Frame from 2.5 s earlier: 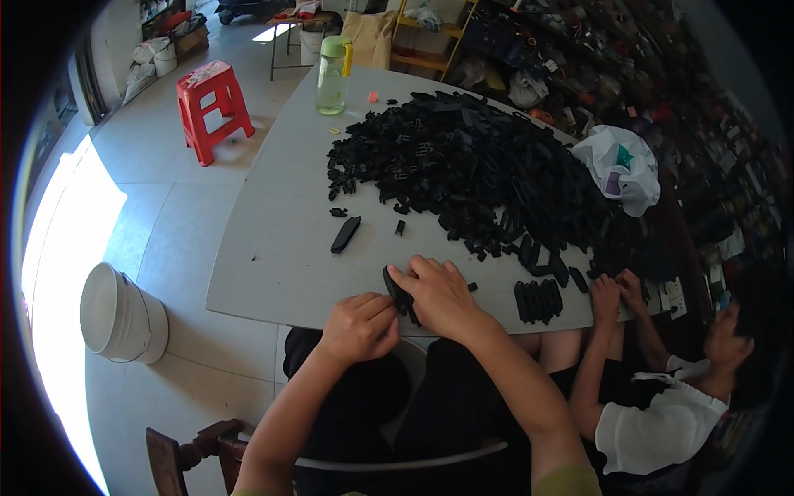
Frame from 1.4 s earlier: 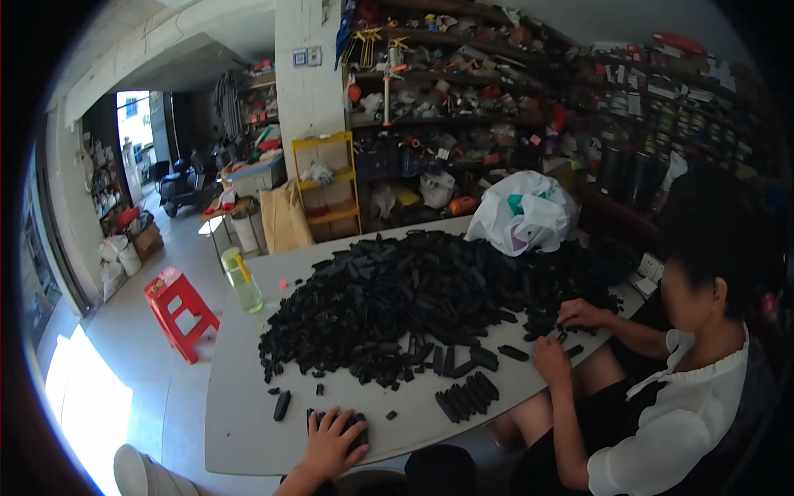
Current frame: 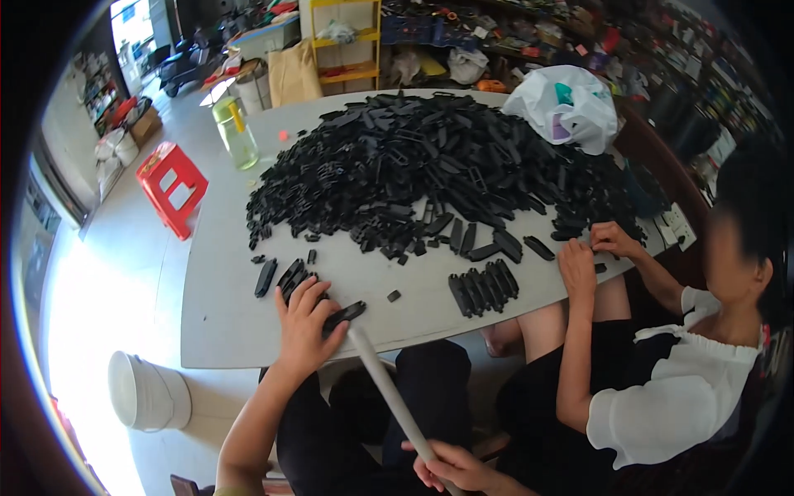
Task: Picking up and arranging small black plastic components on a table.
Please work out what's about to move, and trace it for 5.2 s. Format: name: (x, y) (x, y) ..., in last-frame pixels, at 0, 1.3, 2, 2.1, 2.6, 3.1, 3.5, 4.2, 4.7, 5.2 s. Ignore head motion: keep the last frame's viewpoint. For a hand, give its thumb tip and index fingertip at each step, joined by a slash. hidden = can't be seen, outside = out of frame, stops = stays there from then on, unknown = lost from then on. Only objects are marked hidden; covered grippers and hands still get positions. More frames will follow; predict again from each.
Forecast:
grey rod: (403, 415) (401, 388) (405, 390) (401, 380) (417, 381) (397, 377) (397, 378) (391, 370) (402, 382) (389, 375)
long black plastic shell: hidden (295, 287) (295, 287) (295, 287) (295, 287) (295, 287) (295, 287) (295, 287) (302, 289) (333, 330)
long black plastic shell: hidden (309, 289) (309, 289) (309, 289) (309, 289) (309, 289) (309, 289) (338, 325) hidden hidden
long black plastic shell: hidden (321, 294) (321, 294) (321, 294) (321, 294) (345, 326) (351, 339) hidden hidden hidden
long black plastic shell: (346, 315) (355, 333) (347, 328) (350, 332) hidden hidden hidden hidden hidden hidden
left hand: (342, 326)/(334, 313) (356, 343)/(348, 332) (341, 337)/(332, 325) (347, 344)/(337, 331) (347, 349)/(334, 333) (339, 338)/(330, 326) (344, 349)/(336, 334) (336, 337)/(327, 325) (306, 303)/(295, 290) (337, 338)/(327, 324)
right hand: (425, 465)/(403, 445) (422, 426)/(419, 385) (424, 430)/(424, 389) (419, 428)/(422, 385) (431, 420)/(434, 378) (416, 420)/(416, 377) (415, 417)/(414, 375) (413, 410)/(406, 370) (421, 418)/(420, 379) (414, 411)/(407, 372)

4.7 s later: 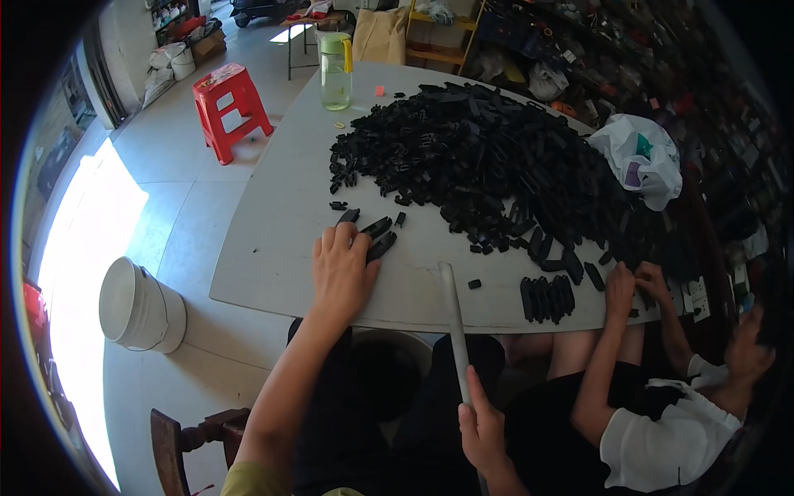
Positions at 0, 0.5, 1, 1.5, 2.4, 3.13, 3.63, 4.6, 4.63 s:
grey rod: (462, 366) (450, 357) (463, 365) (449, 349) (405, 464) (400, 460) (425, 441) (481, 364) (481, 364)
row of black plastic shells: (547, 299) (547, 299) (547, 299) (547, 299) (547, 299) (491, 300) (400, 261) (381, 261) (381, 261)
long black plastic shell: (375, 229) (375, 229) (384, 246) (401, 297) hidden hidden hidden hidden hidden
long black plastic shell: (380, 247) (405, 298) hidden hidden hidden hidden hidden hidden hidden
left hand: (373, 262)/(368, 246) (398, 306)/(395, 290) (373, 262)/(366, 244) (394, 306)/(391, 291) (529, 324)/(538, 285) (505, 337)/(519, 316) (431, 295)/(432, 254) (415, 310)/(422, 289) (416, 313)/(423, 292)
right hand: (459, 405)/(470, 367) (452, 397)/(461, 357) (462, 404)/(474, 366) (454, 391)/(462, 350) (389, 468)/(378, 446) (390, 465)/(380, 444) (442, 462)/(439, 440) (474, 391)/(491, 348) (475, 392)/(492, 349)

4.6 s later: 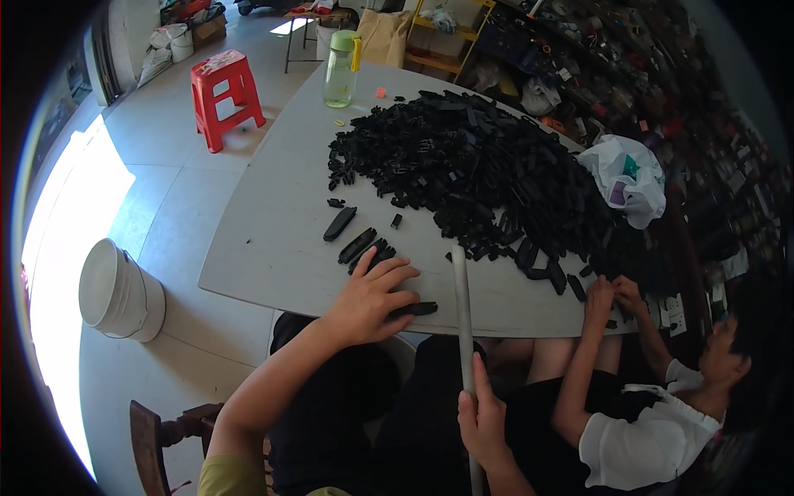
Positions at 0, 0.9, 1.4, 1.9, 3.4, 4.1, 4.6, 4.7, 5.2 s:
grey rod: (466, 366) (476, 366) (467, 364) (457, 367) (455, 357) (447, 375) (442, 363) (452, 357) (451, 362)
left hand: (404, 314)/(413, 294) (395, 309)/(394, 293) (398, 323)/(398, 309) (399, 320)/(396, 308) (388, 298)/(389, 291) (373, 278)/(373, 261) (385, 296)/(391, 283) stops
right hand: (460, 393)/(477, 352) (463, 409)/(482, 369) (466, 398)/(481, 359) (452, 404)/(467, 366) (443, 401)/(462, 362) (445, 405)/(459, 368) (440, 389)/(453, 348) (446, 391)/(461, 350) (445, 391)/(460, 352)

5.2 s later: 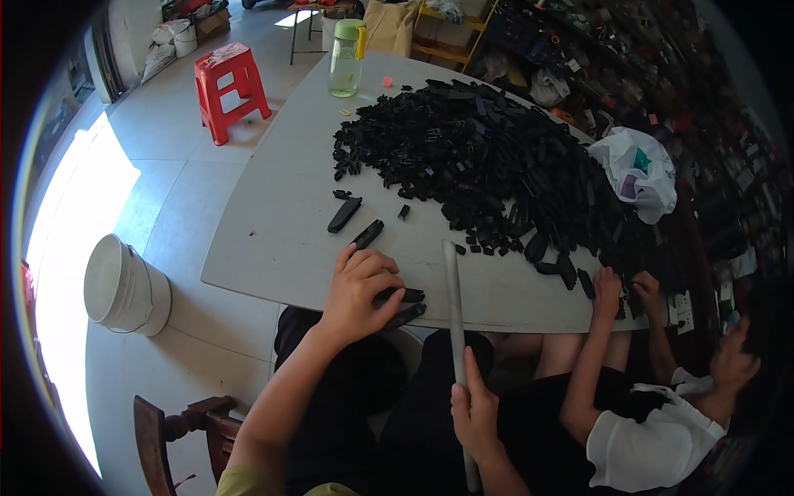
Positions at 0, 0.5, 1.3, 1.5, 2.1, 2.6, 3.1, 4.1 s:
grey rod: (459, 357) (465, 342) (460, 375) (414, 431) (395, 457) stops
long black plastic shell: (344, 215) (344, 215) (344, 215) (347, 213) (420, 284) stops
left hand: (391, 288)/(397, 273) (385, 274)/(394, 265) (386, 302)/(389, 307) (348, 225)/(349, 235) (409, 290)/(411, 274) (412, 295)/(416, 280) stops
right hand: (452, 386)/(468, 347) (457, 379)/(476, 337) (456, 412)/(469, 379) (424, 452)/(423, 429) (472, 351)/(467, 336) (443, 233)/(453, 199) (460, 218)/(456, 208) (460, 253)/(459, 244)

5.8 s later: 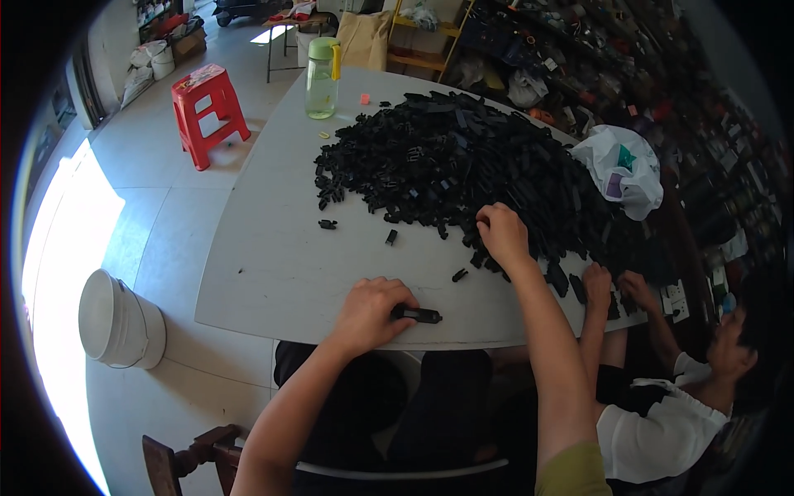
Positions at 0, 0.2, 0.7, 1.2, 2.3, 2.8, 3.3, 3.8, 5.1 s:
long black plastic shell: hidden (488, 214) (417, 304) (419, 305) (409, 309) (419, 307) stops
long black plastic shell: hidden hidden hidden hidden hidden hidden hidden (484, 218) (413, 293)
small black plastic clip: (459, 275) (459, 275) (459, 275) (449, 288) hidden hidden hidden hidden hidden
left hand: (409, 322)/(409, 308) (409, 322)/(410, 309) (411, 319)/(415, 287) (408, 323)/(415, 295) (409, 330)/(413, 298) (411, 324)/(415, 298) (408, 324)/(412, 299) (408, 324)/(414, 297) (410, 325)/(414, 265)
right hand: (478, 226)/(477, 224) (483, 219)/(482, 215) (439, 306)/(441, 297) (454, 293)/(456, 286) (424, 303)/(420, 301) (481, 214)/(479, 209) (499, 224)/(491, 213) (496, 222)/(497, 220) (427, 298)/(420, 288)

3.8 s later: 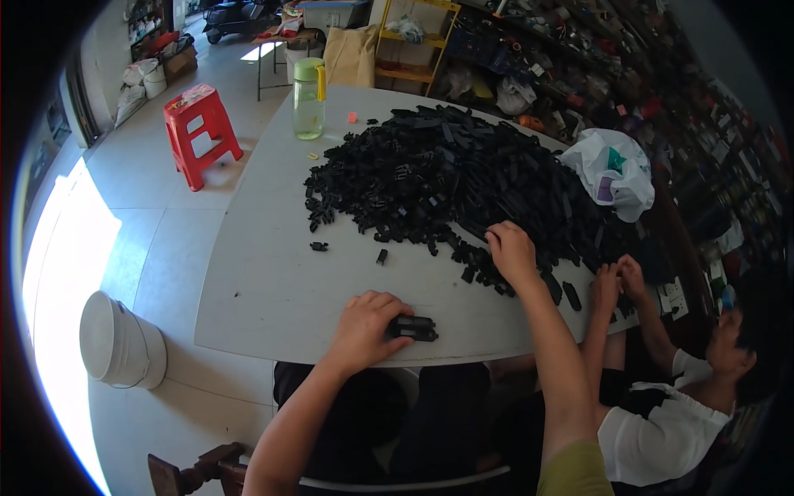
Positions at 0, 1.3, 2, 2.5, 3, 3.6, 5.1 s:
long black plastic shell: (476, 231) (407, 309) (409, 313) stops
long black plastic shell: hidden hidden hidden (491, 277) (497, 300) (416, 305) (410, 307)
left hand: (404, 339)/(409, 313) (406, 340)/(407, 282) (406, 345)/(409, 283) (403, 345)/(408, 292) (402, 343)/(410, 304) (406, 346)/(413, 309) (406, 350)/(408, 286)
right hand: (488, 234)/(490, 232) (421, 313)/(414, 304) (417, 308)/(419, 306) (475, 272)/(473, 269) (491, 303)/(496, 279) (453, 249)/(451, 246) (418, 302)/(423, 299)

